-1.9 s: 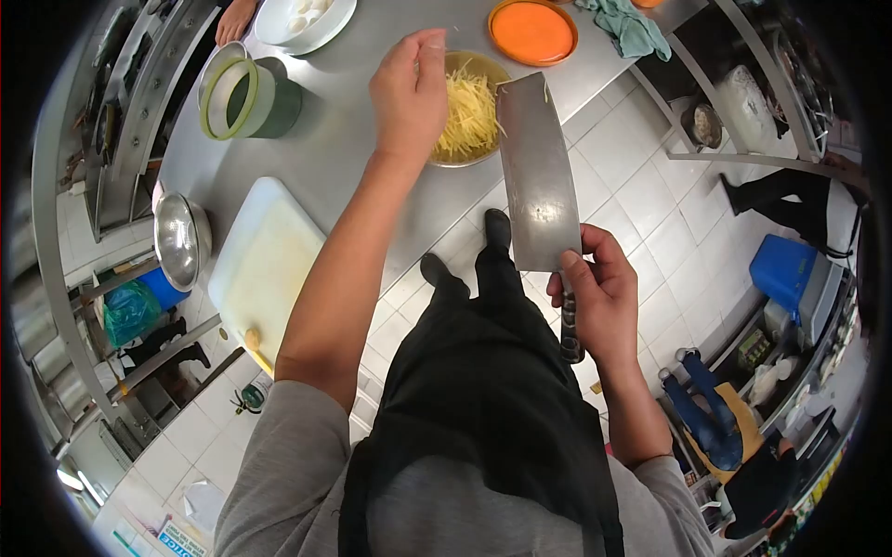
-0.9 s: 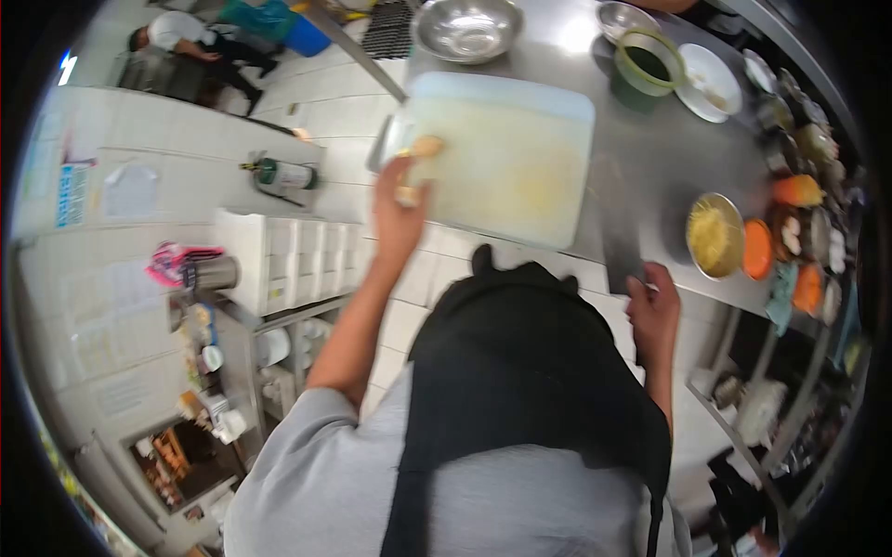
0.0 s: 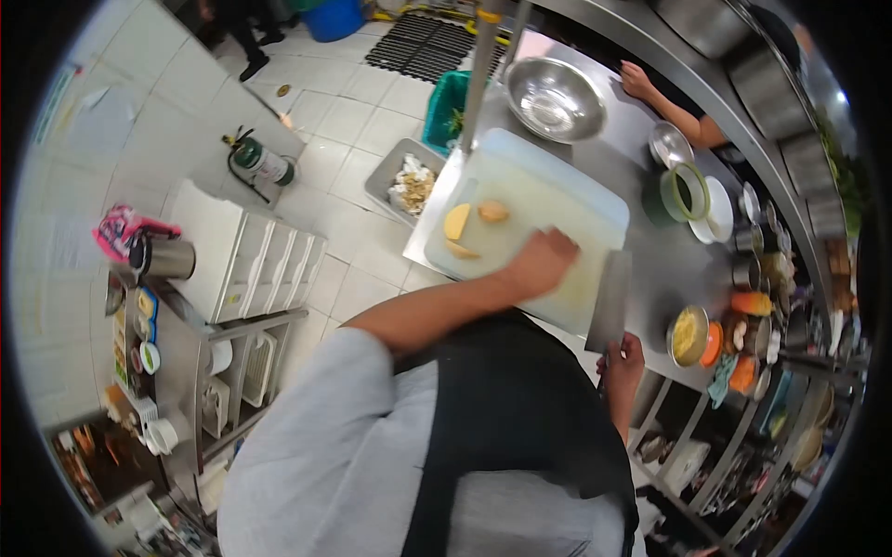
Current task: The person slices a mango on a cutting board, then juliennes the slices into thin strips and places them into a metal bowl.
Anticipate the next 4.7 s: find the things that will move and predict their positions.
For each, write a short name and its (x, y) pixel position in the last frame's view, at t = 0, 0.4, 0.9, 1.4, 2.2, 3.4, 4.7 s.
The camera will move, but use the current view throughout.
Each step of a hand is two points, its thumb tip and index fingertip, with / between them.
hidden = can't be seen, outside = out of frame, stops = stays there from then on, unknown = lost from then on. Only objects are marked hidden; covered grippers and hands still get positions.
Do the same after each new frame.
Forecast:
steel cleaver with dark handle: (609, 304) (604, 299) (604, 294) (599, 288) (582, 295) (561, 291) (553, 248)
rounded yellow mango chunk: (492, 212) (492, 212) (492, 212) (497, 210) (521, 263) (524, 262) (516, 261)
left hand: (560, 263)/(562, 259) (414, 171)/(408, 149) (389, 155)/(400, 148) (489, 223)/(497, 200) (523, 273)/(526, 247) (533, 267)/(519, 256) (523, 266)/(514, 252)
right hand: (612, 342)/(617, 336) (603, 337)/(607, 330) (604, 337)/(610, 328) (603, 332)/(610, 314) (589, 338)/(592, 328) (572, 341)/(573, 335) (569, 298)/(570, 290)

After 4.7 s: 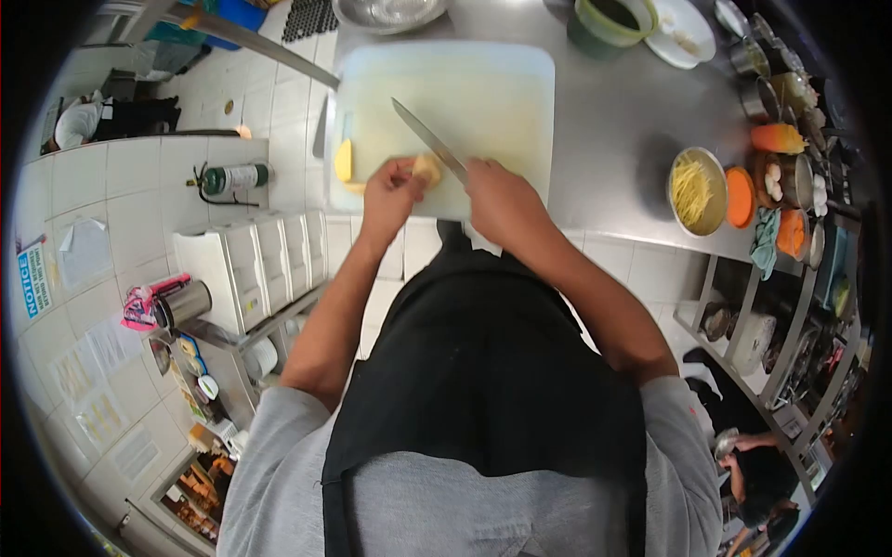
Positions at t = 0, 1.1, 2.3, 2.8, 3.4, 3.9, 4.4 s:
steel cleaver with dark handle: (432, 143) (523, 147) (523, 142) (536, 143) (541, 132) (517, 141) (513, 131)
rounded yellow mango chunk: (426, 170) (430, 169) (485, 157) (505, 156) (499, 152) (495, 148) (469, 167)
left hand: (426, 174)/(418, 162) (285, 125)/(279, 106) (488, 186)/(481, 142) (509, 184)/(492, 148) (507, 182)/(488, 151) (469, 176)/(493, 145) (455, 182)/(489, 150)
right hand: (480, 192)/(480, 181) (548, 196)/(555, 176) (549, 196)/(554, 184) (560, 187)/(556, 159) (572, 178)/(577, 151) (541, 185)/(541, 164) (543, 186)/(547, 174)

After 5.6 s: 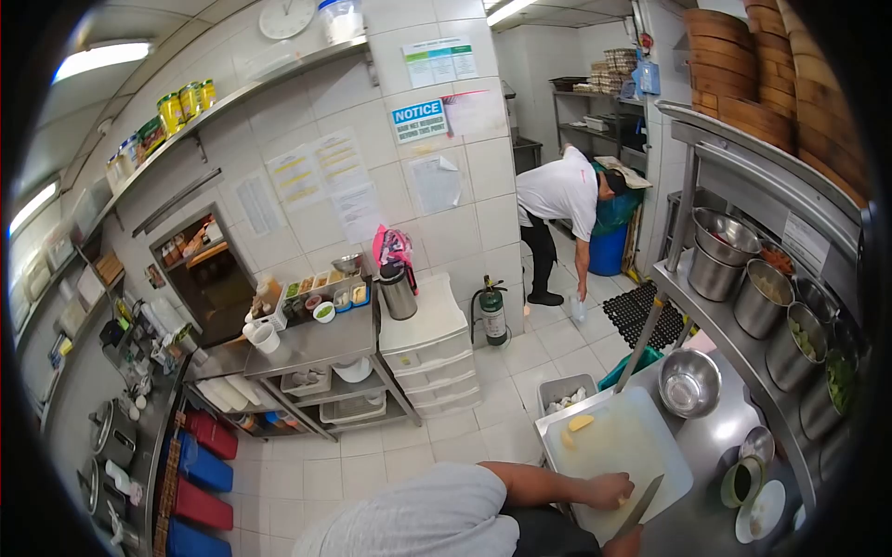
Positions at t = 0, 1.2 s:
right hand: (623, 526)/(623, 530) (605, 552)/(614, 545)

